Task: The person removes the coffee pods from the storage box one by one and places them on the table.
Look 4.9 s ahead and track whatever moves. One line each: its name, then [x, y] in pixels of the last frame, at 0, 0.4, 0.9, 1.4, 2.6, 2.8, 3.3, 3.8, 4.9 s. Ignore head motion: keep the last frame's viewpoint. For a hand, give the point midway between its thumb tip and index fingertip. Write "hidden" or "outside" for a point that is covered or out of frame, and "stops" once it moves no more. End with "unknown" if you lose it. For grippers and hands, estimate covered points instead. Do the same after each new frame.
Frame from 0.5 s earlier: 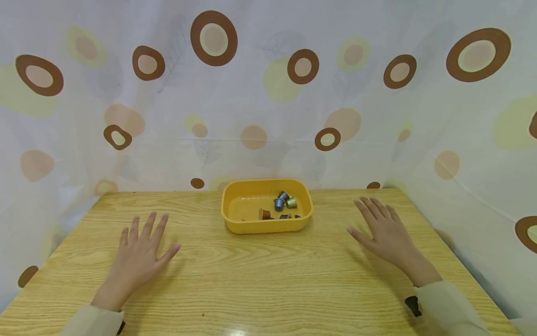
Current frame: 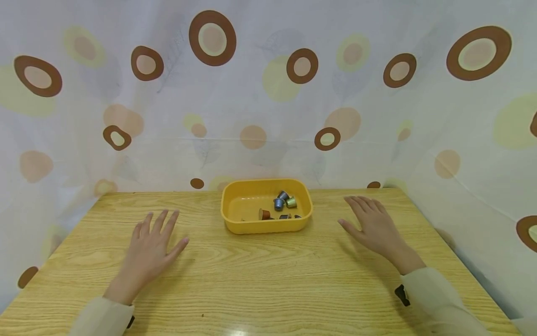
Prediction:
yellow plastic storage box: [267, 206] [267, 206] [267, 206] [267, 206] [267, 206] [266, 206] [267, 206] [266, 208] [263, 220]
left hand: [193, 224] [202, 221] [213, 217] [221, 209] [235, 202] [236, 202] [235, 203] [234, 205] [228, 217]
right hand: [346, 209] [339, 206] [329, 203] [317, 198] [307, 197] [308, 197] [308, 198] [308, 198] [308, 210]

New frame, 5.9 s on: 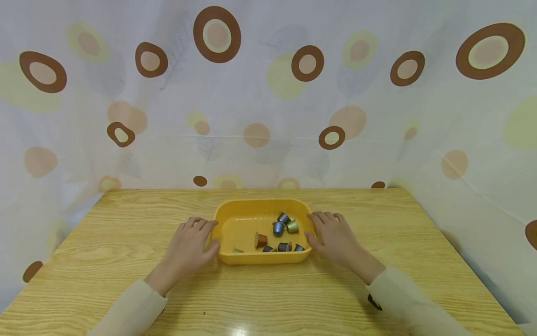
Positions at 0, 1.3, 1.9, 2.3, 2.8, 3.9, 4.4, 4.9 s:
right hand: [311, 222] [312, 232] [311, 226] [305, 221] [298, 222] [295, 229] stops

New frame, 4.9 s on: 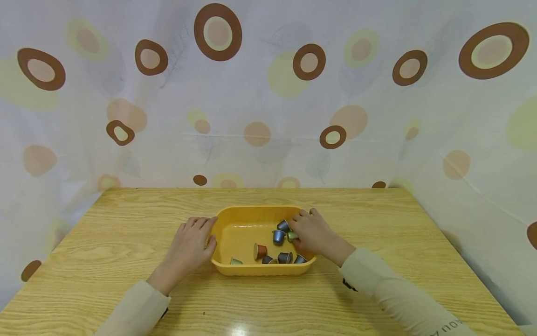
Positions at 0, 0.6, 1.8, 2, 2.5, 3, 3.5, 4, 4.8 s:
light green coffee pod: [292, 236] [292, 234] [300, 217] [302, 214] [312, 206] [321, 210] [324, 217] stops
right hand: [297, 231] [295, 230] [302, 216] [303, 212] [313, 205] [320, 208] [324, 214] stops

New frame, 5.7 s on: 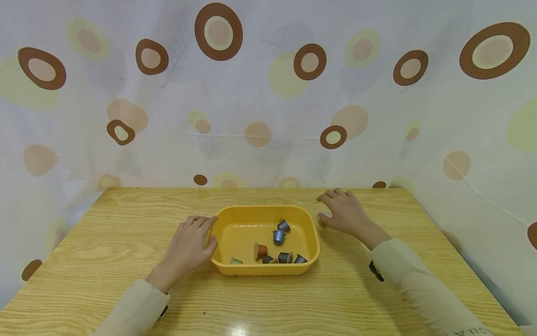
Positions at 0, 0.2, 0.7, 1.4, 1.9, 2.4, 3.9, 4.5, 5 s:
right hand: [322, 207] [319, 206] [309, 211] [294, 225] [287, 230] [284, 230] [282, 235] stops

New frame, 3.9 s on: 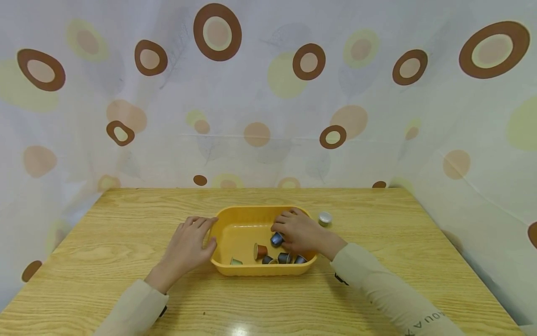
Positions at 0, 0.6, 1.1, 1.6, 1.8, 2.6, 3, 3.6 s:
blue coffee pod: [277, 240] [277, 240] [280, 235] [284, 231] [288, 228] [304, 216] [314, 213] [330, 214]
right hand: [282, 235] [284, 236] [285, 235] [288, 231] [291, 229] [304, 216] [313, 211] [329, 213]

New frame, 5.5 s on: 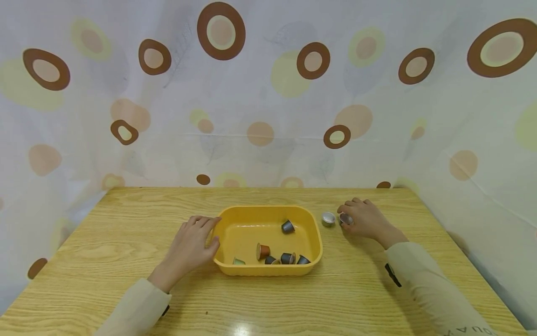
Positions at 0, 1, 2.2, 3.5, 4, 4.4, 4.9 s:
right hand: [344, 218] [341, 214] [320, 212] [294, 225] stops

